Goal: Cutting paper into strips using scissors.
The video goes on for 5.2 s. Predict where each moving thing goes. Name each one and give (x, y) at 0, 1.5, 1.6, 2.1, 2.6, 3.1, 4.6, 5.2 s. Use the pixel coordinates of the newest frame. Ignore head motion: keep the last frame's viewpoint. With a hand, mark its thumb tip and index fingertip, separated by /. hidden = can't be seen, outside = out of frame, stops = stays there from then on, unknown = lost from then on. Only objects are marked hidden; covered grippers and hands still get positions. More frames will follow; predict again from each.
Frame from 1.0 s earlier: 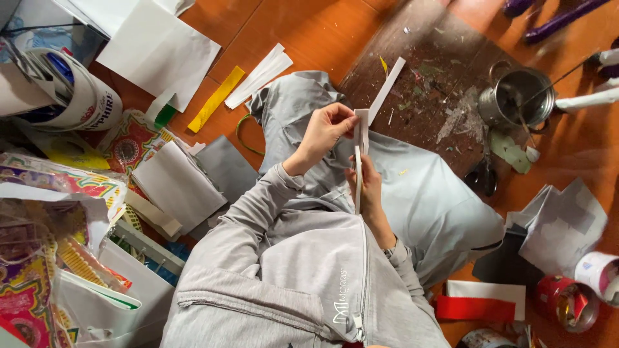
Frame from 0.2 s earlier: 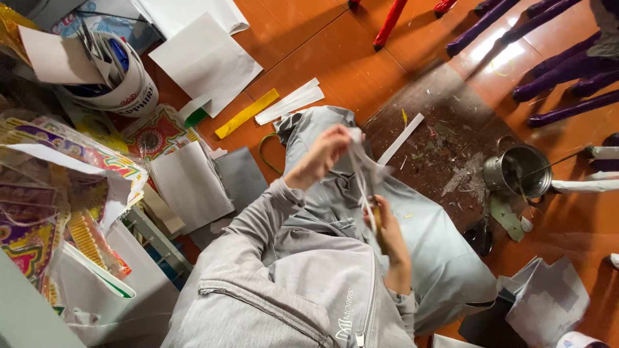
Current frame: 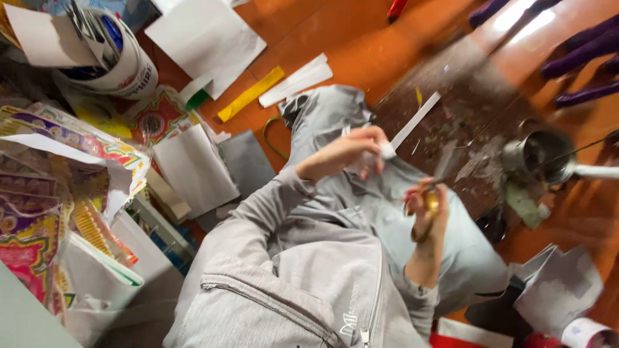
gold-handled scissors: (431, 196) (393, 188) (391, 189) (390, 189) (394, 186) (403, 188) (419, 188) (465, 190)
white paper strip: (386, 151) hidden hidden hidden (416, 129) (401, 148) hidden (408, 149)
white paper strip: (415, 121) (415, 121) (415, 121) (423, 130) (428, 131) (433, 165) hidden hidden
left hand: (368, 133)/(375, 133) (425, 124)/(428, 111) (446, 121)/(444, 105) (454, 108)/(448, 99) (456, 107)/(451, 99) (426, 129)/(428, 127) (389, 187)/(384, 192) (377, 178)/(379, 185)
right hand: (413, 191)/(417, 181) (381, 186)/(389, 180) (380, 186)/(387, 180) (379, 184)/(385, 180) (381, 185)/(388, 179) (402, 189)/(396, 176) (390, 189)/(415, 174) (452, 187)/(465, 178)

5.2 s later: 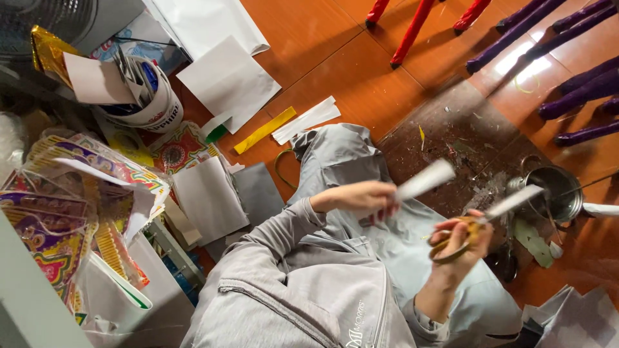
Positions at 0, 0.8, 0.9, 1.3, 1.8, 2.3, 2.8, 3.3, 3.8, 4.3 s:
gold-handled scissors: (476, 223) (372, 213) (372, 212) (375, 210) (375, 209) (372, 210) (371, 211) (370, 211) (377, 212) (378, 213)
white paper strip: (418, 184) (376, 154) (377, 155) (380, 154) (381, 137) (376, 141) (371, 159) (368, 172) (377, 181) (378, 188)
left hand: (389, 211)/(391, 218) (377, 142)/(386, 143) (378, 144)/(388, 146) (380, 144)/(391, 148) (379, 143)/(387, 150) (375, 143)/(384, 151) (371, 137)/(381, 145) (367, 133)/(377, 142) (377, 142)/(387, 150) (384, 151)/(384, 154)
right hand: (464, 221)/(475, 211) (360, 219)/(369, 202) (362, 219)/(369, 201) (361, 213)/(370, 199) (360, 212)/(368, 200) (359, 210)/(365, 199) (359, 212)/(364, 203) (356, 214)/(364, 202) (364, 209)/(370, 203) (365, 212)/(374, 202)

